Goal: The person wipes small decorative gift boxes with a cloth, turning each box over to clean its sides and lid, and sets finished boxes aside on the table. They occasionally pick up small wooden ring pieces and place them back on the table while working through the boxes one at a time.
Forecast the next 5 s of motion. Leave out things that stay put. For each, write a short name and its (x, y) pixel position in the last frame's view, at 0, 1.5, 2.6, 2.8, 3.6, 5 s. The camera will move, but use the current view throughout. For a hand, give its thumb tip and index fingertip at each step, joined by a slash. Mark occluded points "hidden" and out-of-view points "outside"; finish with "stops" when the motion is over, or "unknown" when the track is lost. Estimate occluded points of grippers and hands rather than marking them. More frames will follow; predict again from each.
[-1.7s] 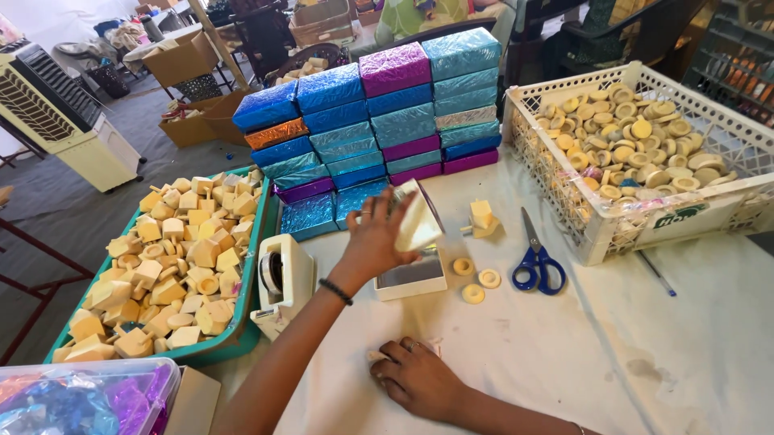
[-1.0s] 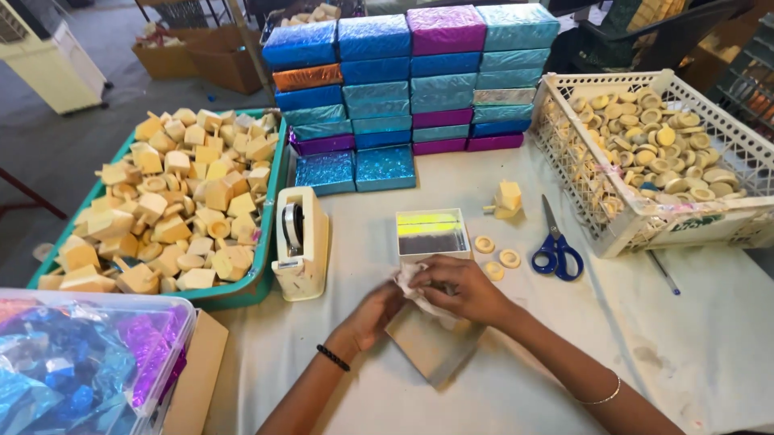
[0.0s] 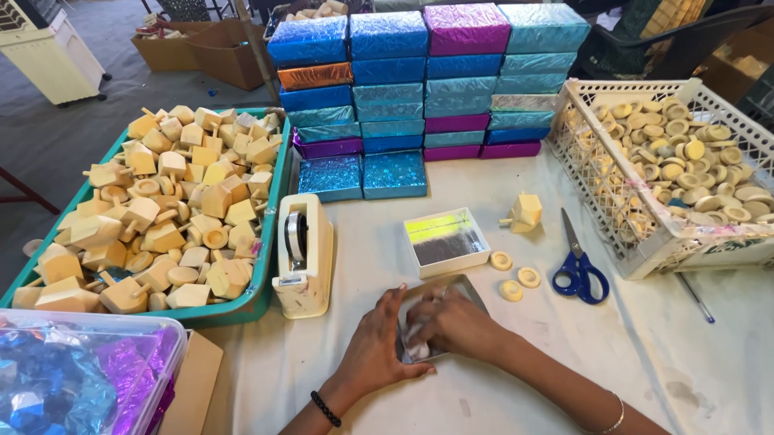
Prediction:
cream patterned box lid with purple ends: (440, 317) (446, 315) (442, 318) (436, 321) (442, 319) (429, 291)
pale pink wiping cloth: (417, 346) (412, 340) (412, 326) (416, 303) (453, 342) (422, 298)
left hand: (433, 372)/(398, 284) (428, 372)/(404, 289) (429, 373)/(406, 291) (430, 369)/(407, 292) (432, 373)/(418, 315) (396, 319)/(397, 313)
right hand: (430, 346)/(413, 349) (425, 342)/(420, 337) (426, 336)/(416, 329) (428, 316)/(427, 308) (474, 335)/(471, 334) (436, 311)/(422, 294)

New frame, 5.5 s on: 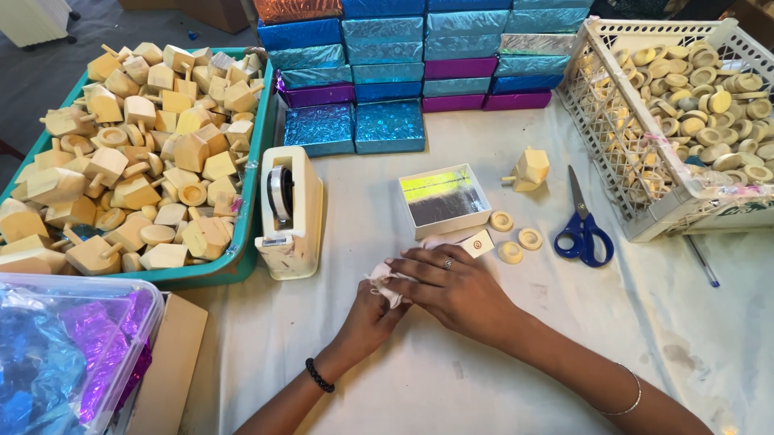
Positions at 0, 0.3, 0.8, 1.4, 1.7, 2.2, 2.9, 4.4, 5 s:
cream patterned box lid with purple ends: (438, 259) (436, 256) (435, 256) (426, 258) (427, 254) (416, 249) (409, 236) (417, 250) (416, 239)
pale pink wiping cloth: (391, 280) (392, 279) (394, 277) (450, 226) (466, 223) (462, 232) (452, 237) (421, 295) (445, 238)
left hand: (408, 300)/(403, 302) (395, 301)/(404, 294) (407, 299)/(408, 289) (407, 289)/(397, 281) (407, 287)/(399, 272) (396, 277)/(395, 266) (388, 283)/(380, 276) (401, 295)/(411, 288) (387, 293)/(402, 284)
right hand: (416, 298)/(388, 277) (423, 292)/(402, 282) (414, 294)/(406, 279) (469, 240)/(459, 235) (476, 225)/(471, 212) (467, 221)/(464, 206) (457, 239)/(459, 227) (426, 271)/(417, 247) (446, 241)/(440, 225)

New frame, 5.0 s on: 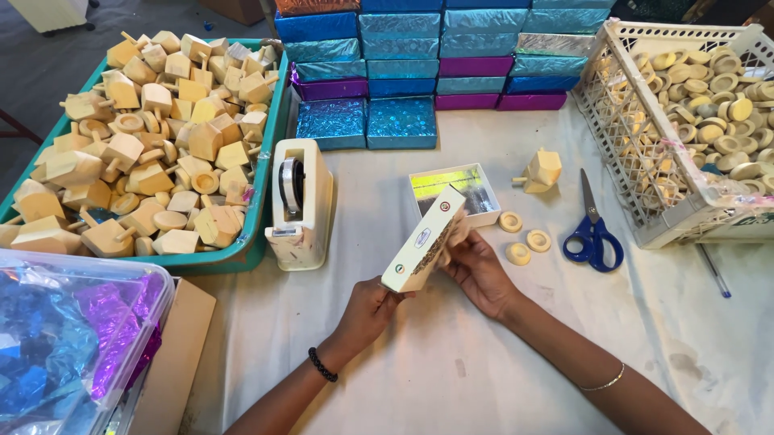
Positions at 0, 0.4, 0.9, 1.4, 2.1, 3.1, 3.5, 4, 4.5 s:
cream patterned box lid with purple ends: (426, 239) (413, 229) (424, 243) (433, 256) (445, 290) (441, 276) (446, 288) (442, 296) (441, 296)
pale pink wiping cloth: (455, 239) (438, 262) (430, 285) (499, 208) (441, 253) (440, 295) (441, 269) (458, 299) (456, 306)
left hand: (395, 293)/(410, 285) (393, 288)/(407, 279) (397, 297)/(413, 288) (404, 283)/(392, 241) (409, 302)/(403, 248) (402, 304)/(402, 258) (418, 325)/(417, 285) (419, 345)/(417, 271) (417, 337)/(417, 262)
right hand: (455, 243)/(450, 226) (438, 263)/(430, 241) (429, 270)/(418, 253) (508, 212)/(508, 197) (460, 256)/(451, 245) (456, 296)/(441, 287) (461, 283)/(450, 271) (465, 270)/(451, 256) (454, 315)/(447, 288)

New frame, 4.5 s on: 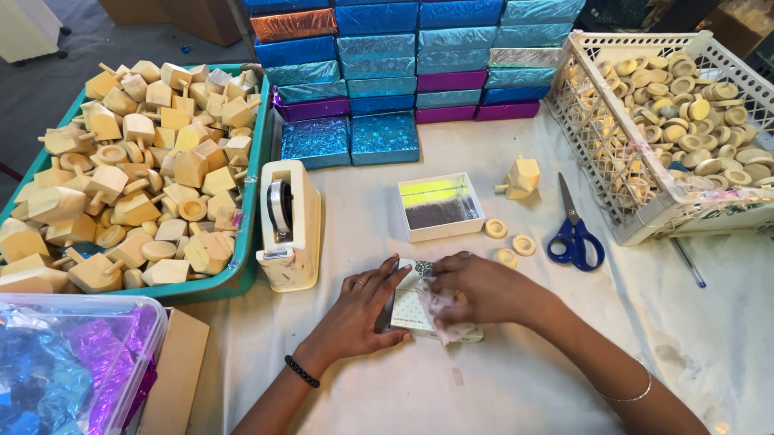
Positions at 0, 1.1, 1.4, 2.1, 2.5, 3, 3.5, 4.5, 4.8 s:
pale pink wiping cloth: (445, 308) (423, 324) (408, 320) (419, 296) (448, 321) (476, 348) (459, 307) (400, 309) (404, 311)
left hand: (409, 341)/(405, 268) (406, 351)/(400, 261) (407, 352)/(397, 260) (408, 353)/(396, 260) (408, 350)/(399, 262) (410, 350)/(401, 264) (411, 348)/(399, 262) (401, 347)/(382, 253) (396, 345)/(384, 253)
right hand: (444, 317)/(436, 292) (435, 324)/(415, 317) (418, 323)/(392, 310) (437, 289)/(417, 268) (477, 301)/(483, 285) (479, 295)/(479, 297) (437, 358)/(442, 280) (408, 354)/(384, 306) (443, 355)/(399, 333)

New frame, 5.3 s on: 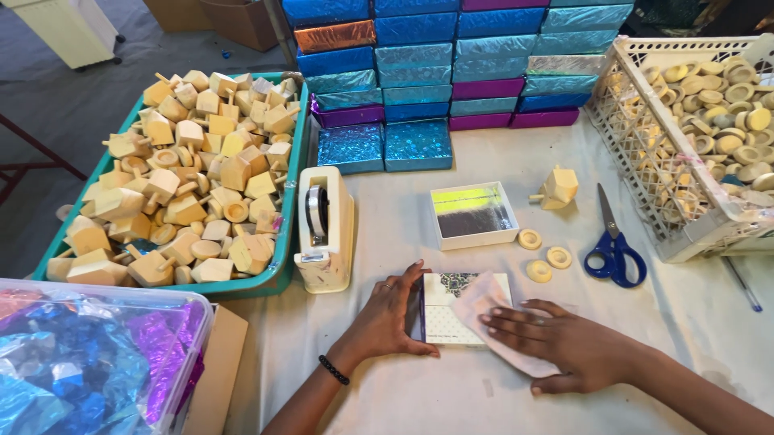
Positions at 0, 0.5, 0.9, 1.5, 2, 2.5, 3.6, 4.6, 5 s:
pale pink wiping cloth: (498, 320) (434, 323) (462, 315) (471, 310) (497, 318) (513, 352) hidden (463, 340) (534, 331)
right hand: (530, 396)/(491, 329) (463, 395)/(417, 334) (455, 358)/(421, 301) (457, 335)/(459, 272) (478, 354)/(491, 295) (515, 346)/(492, 325) (424, 337)/(424, 280) (503, 363)/(458, 336) (565, 339)/(511, 316)

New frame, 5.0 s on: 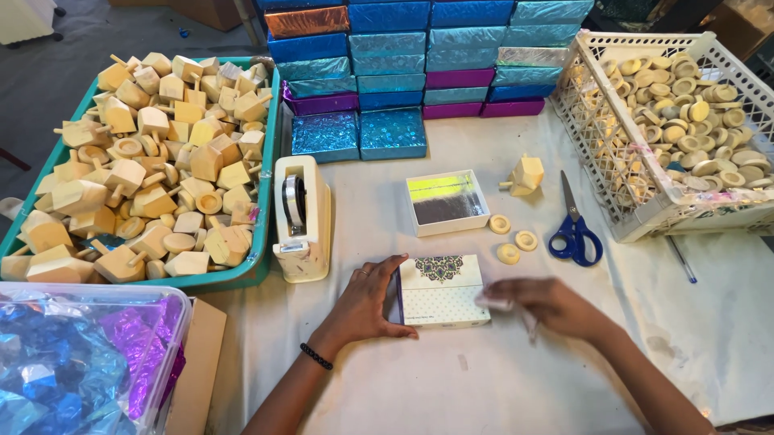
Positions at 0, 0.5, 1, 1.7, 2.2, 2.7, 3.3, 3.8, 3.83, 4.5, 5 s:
cream patterned box lid with purple ends: (441, 290) (446, 286) (429, 283) (448, 279) (438, 275) stops
pale pink wiping cloth: (505, 306) (501, 268) (505, 267) (503, 266) (504, 267) (418, 297) (414, 283) (408, 263) (406, 264) (426, 254) (457, 244)
left hand: (416, 339)/(403, 256) (417, 326)/(411, 258) (367, 271)/(388, 297) (427, 330)/(401, 257) (417, 322)/(392, 244) (417, 325)/(393, 249) (421, 326)/(388, 242) (421, 324)/(392, 245) (421, 324)/(391, 245) (421, 322)/(398, 252) (421, 322)/(400, 254)
right hand: (533, 312)/(485, 294) (507, 260)/(490, 249) (512, 261)/(495, 246) (511, 260)/(494, 247) (512, 262)/(497, 246) (439, 311)/(423, 303) (433, 299)/(413, 293) (424, 281)/(407, 272) (423, 281)/(408, 272) (443, 274)/(429, 260) (461, 268)/(456, 245)

